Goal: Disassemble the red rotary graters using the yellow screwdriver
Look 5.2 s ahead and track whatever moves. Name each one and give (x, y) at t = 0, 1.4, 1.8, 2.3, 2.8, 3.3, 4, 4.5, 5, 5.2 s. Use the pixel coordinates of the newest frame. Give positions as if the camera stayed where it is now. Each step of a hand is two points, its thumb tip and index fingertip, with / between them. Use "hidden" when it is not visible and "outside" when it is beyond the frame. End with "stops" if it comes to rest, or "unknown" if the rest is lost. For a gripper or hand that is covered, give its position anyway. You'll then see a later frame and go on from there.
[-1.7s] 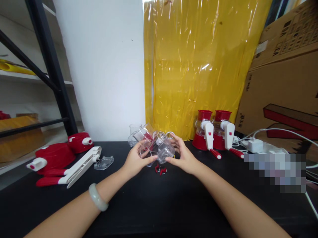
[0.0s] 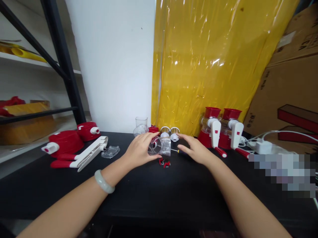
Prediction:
clear plastic grater housing: (159, 146) (156, 141) (156, 143) (157, 144) (156, 144) stops
yellow and black screwdriver: (178, 151) (197, 131) (196, 134) (195, 135) (192, 135) (190, 133) (188, 135) (188, 135) stops
left hand: (160, 157)/(160, 133) (158, 150)/(154, 131) (158, 151)/(155, 132) (159, 153)/(156, 133) (158, 152)/(155, 133) (156, 150)/(154, 131) (154, 149)/(153, 131) (155, 150)/(153, 133) stops
right hand: (177, 149)/(176, 135) (214, 126)/(215, 131) (214, 129)/(215, 131) (212, 129)/(214, 131) (218, 123)/(209, 130) (208, 126)/(209, 129) (204, 129)/(206, 134) (205, 131)/(208, 131) (208, 126)/(207, 132) (208, 128)/(210, 129)

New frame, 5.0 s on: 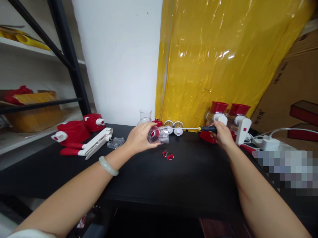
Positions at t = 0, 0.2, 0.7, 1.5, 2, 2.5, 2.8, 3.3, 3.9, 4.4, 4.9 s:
right hand: (214, 120)/(212, 126) (214, 123)/(215, 124) (218, 118)/(215, 124) (214, 122)/(216, 125) (223, 118)/(216, 125) (217, 123)/(219, 123) (221, 118)/(216, 125) (224, 118)/(217, 125) (218, 119)/(215, 125) (221, 118)/(216, 125) (229, 117)/(217, 124)

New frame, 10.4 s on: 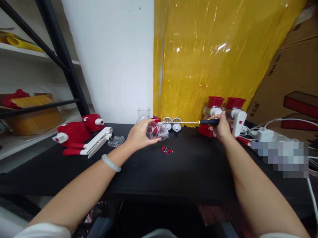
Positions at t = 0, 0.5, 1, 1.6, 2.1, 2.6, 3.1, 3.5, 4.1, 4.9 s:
right hand: (220, 111)/(213, 118) (224, 110)/(217, 116) (225, 113)/(219, 116) (219, 115)/(218, 116) (211, 114)/(212, 120) (210, 116)/(212, 120) (214, 115)/(217, 114) (218, 110)/(214, 117) (215, 111)/(215, 116) (220, 112)/(217, 115)

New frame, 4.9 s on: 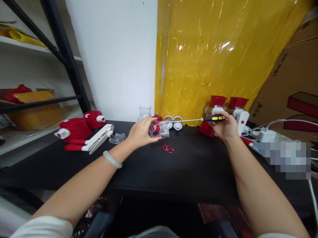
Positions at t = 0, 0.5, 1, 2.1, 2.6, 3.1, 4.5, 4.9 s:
yellow and black screwdriver: (196, 120) (196, 120) (196, 120) (195, 120) (195, 120) (195, 120) (198, 122) (202, 123)
right hand: (223, 111)/(220, 115) (227, 111)/(221, 114) (220, 115)/(221, 112) (220, 113)/(218, 115) (220, 113)/(219, 114) (220, 112)/(217, 115) (217, 114)/(219, 116) (220, 113)/(222, 116)

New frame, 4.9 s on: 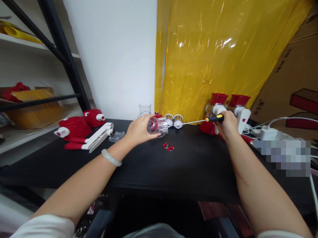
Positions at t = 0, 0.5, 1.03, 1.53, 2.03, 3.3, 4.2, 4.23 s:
clear plastic grater housing: (158, 126) (158, 128) (160, 132) (159, 128) stops
yellow and black screwdriver: (202, 121) (198, 124) (195, 126) (200, 121) (199, 120) stops
left hand: (159, 134)/(157, 116) (155, 133)/(161, 118) (155, 134)/(166, 123) (160, 136)/(159, 119) stops
right hand: (221, 111)/(223, 114) (216, 113)/(218, 116) (213, 115)/(213, 117) (221, 113)/(222, 115) (220, 113)/(221, 115) (222, 108)/(217, 115) (229, 109)/(222, 112) (229, 108)/(221, 113)

